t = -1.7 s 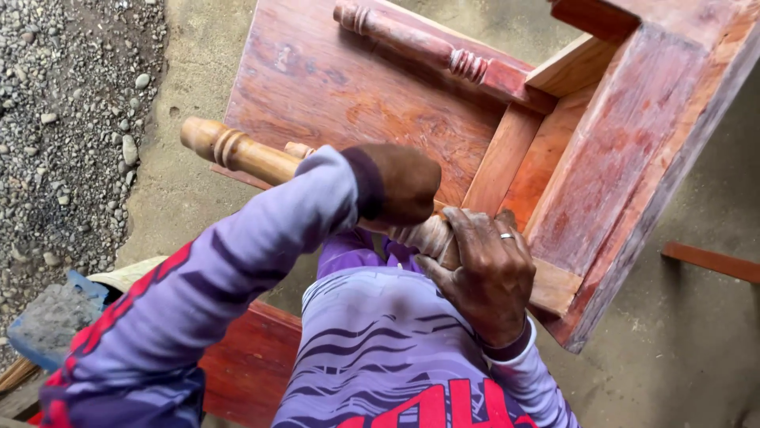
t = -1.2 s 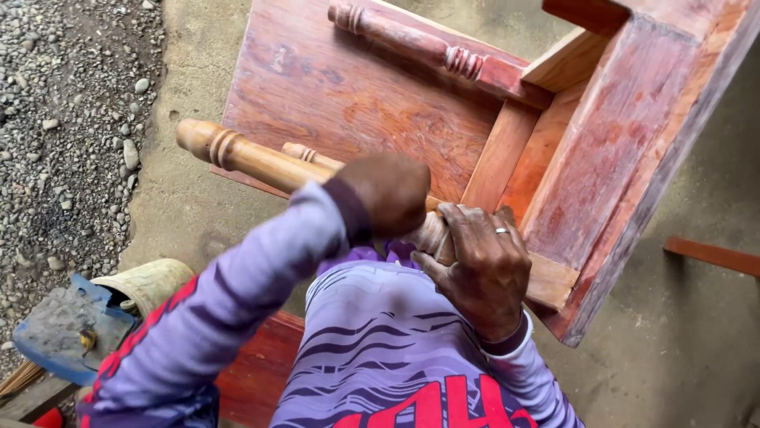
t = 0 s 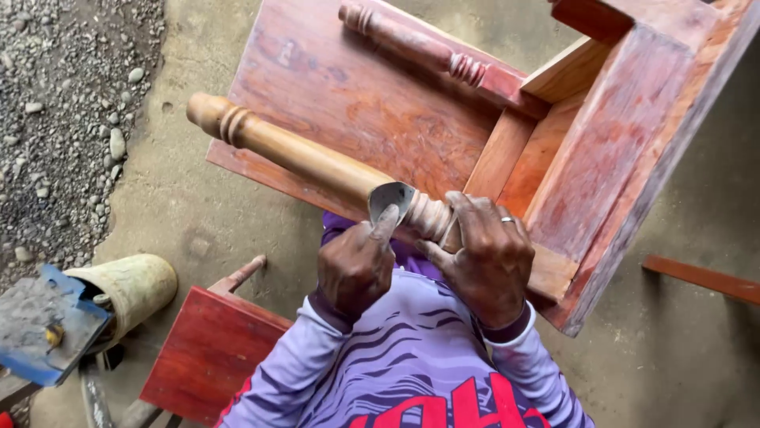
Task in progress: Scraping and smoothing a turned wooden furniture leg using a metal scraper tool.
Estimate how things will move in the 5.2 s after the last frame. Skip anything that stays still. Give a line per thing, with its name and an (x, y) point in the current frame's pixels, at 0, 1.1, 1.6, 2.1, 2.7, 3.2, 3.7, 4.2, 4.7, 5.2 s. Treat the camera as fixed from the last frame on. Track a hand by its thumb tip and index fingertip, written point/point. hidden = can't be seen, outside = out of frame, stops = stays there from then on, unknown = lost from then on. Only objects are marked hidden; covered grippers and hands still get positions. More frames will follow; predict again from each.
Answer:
curved metal scraper blade: (389, 202) (383, 213) (386, 205) (391, 196) (396, 193) (385, 205) (372, 222) (370, 233) (374, 232) (378, 231)
left hand: (384, 238)/(395, 199) (381, 241)/(385, 211) (384, 233)/(385, 204) (386, 233)/(385, 205) (389, 233)/(393, 205) (381, 239)/(384, 216) (371, 256)/(377, 231) (367, 253)/(380, 233) (354, 230)/(375, 228) (370, 227)/(381, 226)
right hand: (415, 244)/(455, 194) (413, 246)/(438, 207) (409, 248)/(431, 209) (409, 243)/(437, 202) (416, 242)/(438, 203) (417, 242)/(438, 203) (411, 240)/(435, 202) (409, 242)/(434, 203) (409, 245)/(433, 203) (412, 245)/(440, 201)

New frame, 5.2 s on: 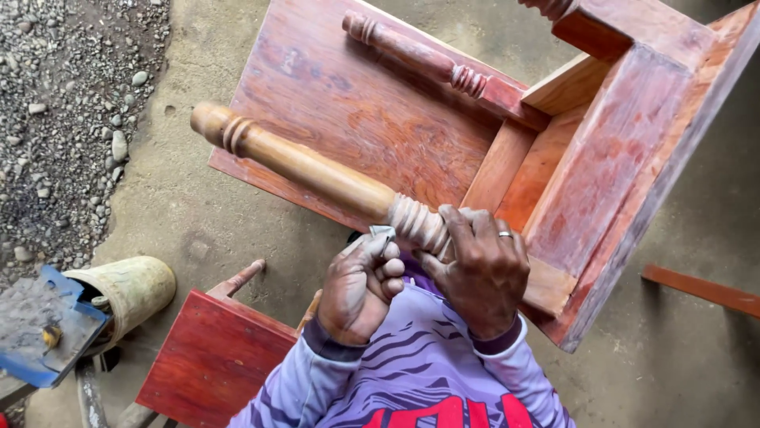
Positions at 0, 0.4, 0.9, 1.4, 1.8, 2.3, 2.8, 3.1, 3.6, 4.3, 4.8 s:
curved metal scraper blade: (381, 235) (387, 230) (385, 233) (384, 231) (383, 230) (386, 229) (392, 229) (391, 231) (391, 228) (421, 182) (394, 231)
left hand: (374, 231)/(385, 230) (378, 229)/(381, 233) (378, 231)/(381, 232) (377, 228)/(379, 231) (378, 232)/(387, 232) (377, 228)/(386, 224) (380, 224)/(387, 227) (381, 229)/(389, 230) (383, 215)/(392, 214) (395, 217)/(421, 198) (385, 218)/(399, 218)

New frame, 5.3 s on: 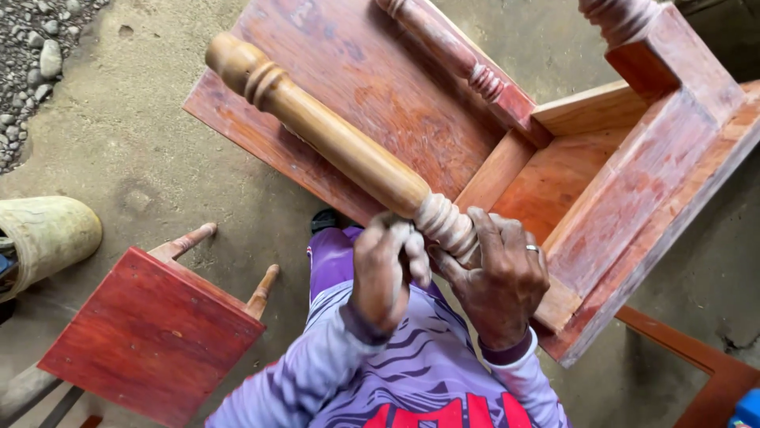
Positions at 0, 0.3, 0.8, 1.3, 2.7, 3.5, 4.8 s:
curved metal scraper blade: (401, 230) (402, 231) (403, 233) (400, 227) (436, 170) (443, 181) (430, 175)
left hand: (402, 225)/(412, 227) (398, 217)/(411, 220) (405, 222)/(414, 221) (395, 222)/(406, 226) (401, 195)/(397, 220) (423, 178)/(424, 198) (389, 201)/(383, 229)
right hand: (432, 249)/(477, 210) (431, 250)/(478, 211) (429, 249)/(478, 212) (430, 244)/(477, 211) (430, 240)/(474, 203) (436, 229)/(478, 190) (437, 238)/(482, 202)

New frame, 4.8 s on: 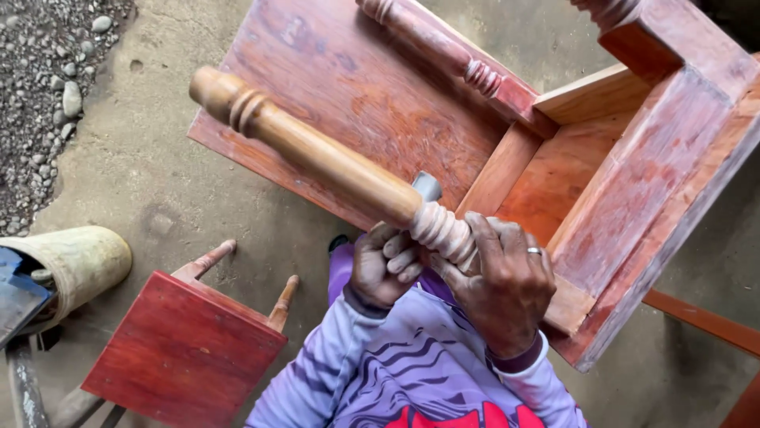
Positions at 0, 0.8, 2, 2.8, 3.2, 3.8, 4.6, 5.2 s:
curved metal scraper blade: (425, 189) (405, 241) (405, 236) (402, 246) (346, 249) (401, 212) (375, 177) (365, 161)
left hand: (387, 219)/(384, 247) (407, 249)/(399, 240) (404, 248)/(405, 241) (406, 244)/(412, 231) (346, 281)/(349, 264) (397, 227)/(376, 242) (375, 195)/(396, 176) (369, 170)/(385, 165)
right hand: (433, 255)/(472, 217) (436, 265)/(469, 230) (435, 267)/(468, 232) (441, 273)/(468, 237) (431, 272)/(468, 233) (425, 269)/(464, 226) (428, 265)/(470, 220) (429, 263)/(470, 219)

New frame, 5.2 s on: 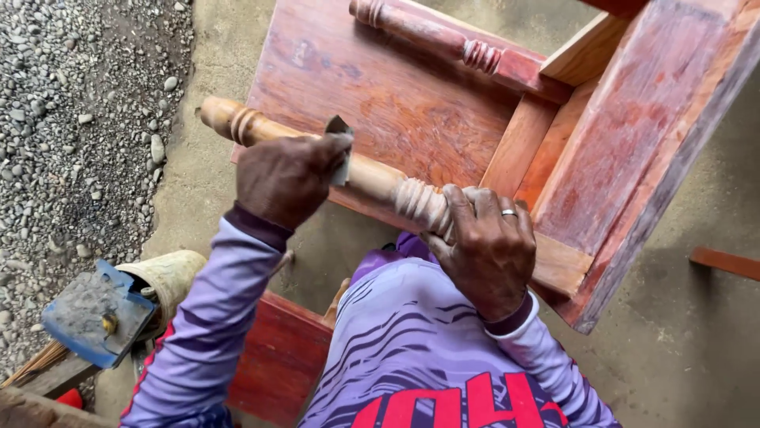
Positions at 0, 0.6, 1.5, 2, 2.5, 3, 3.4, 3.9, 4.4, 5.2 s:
curved metal scraper blade: (340, 149) (346, 172) (363, 212) (342, 197) (277, 151) (272, 162) (265, 150) (300, 161) (323, 165) (386, 186)
left hand: (345, 157)/(359, 149) (328, 168)/(337, 148) (340, 211)/(348, 200) (312, 194)/(315, 195) (284, 163)/(291, 147) (281, 175)/(290, 147) (268, 164)/(274, 133) (309, 153)/(318, 136) (324, 160)/(329, 144) (385, 178)/(363, 176)
right hand: (425, 235)/(453, 185) (422, 239)/(446, 188) (405, 241)/(425, 204) (404, 242)/(427, 203) (409, 245)/(430, 207) (414, 243)/(431, 205) (414, 243)/(435, 206) (409, 245)/(435, 205) (417, 243)/(439, 201) (414, 232)/(441, 187)

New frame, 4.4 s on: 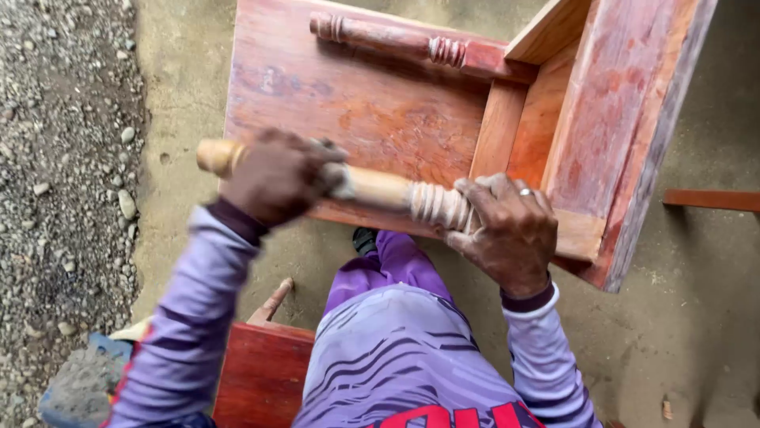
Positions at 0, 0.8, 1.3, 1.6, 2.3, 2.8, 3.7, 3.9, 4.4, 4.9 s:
curved metal scraper blade: (336, 176) (403, 183) (403, 188) (402, 188) (385, 175) (388, 173) (407, 171) (408, 167) (405, 183) (335, 165)
left hand: (337, 171)/(336, 154) (401, 176)/(376, 178) (394, 179)/(369, 180) (398, 176)/(379, 179) (389, 170)/(370, 179) (392, 171)/(400, 179) (413, 180)/(399, 184) (419, 180)/(406, 171) (402, 190)/(388, 188) (339, 166)/(333, 170)
right hand: (447, 232)/(462, 186) (443, 222)/(462, 172) (439, 221)/(465, 170) (438, 218)/(465, 169) (439, 220)/(465, 168) (439, 220)/(465, 169) (441, 224)/(466, 171) (439, 218)/(465, 168) stops

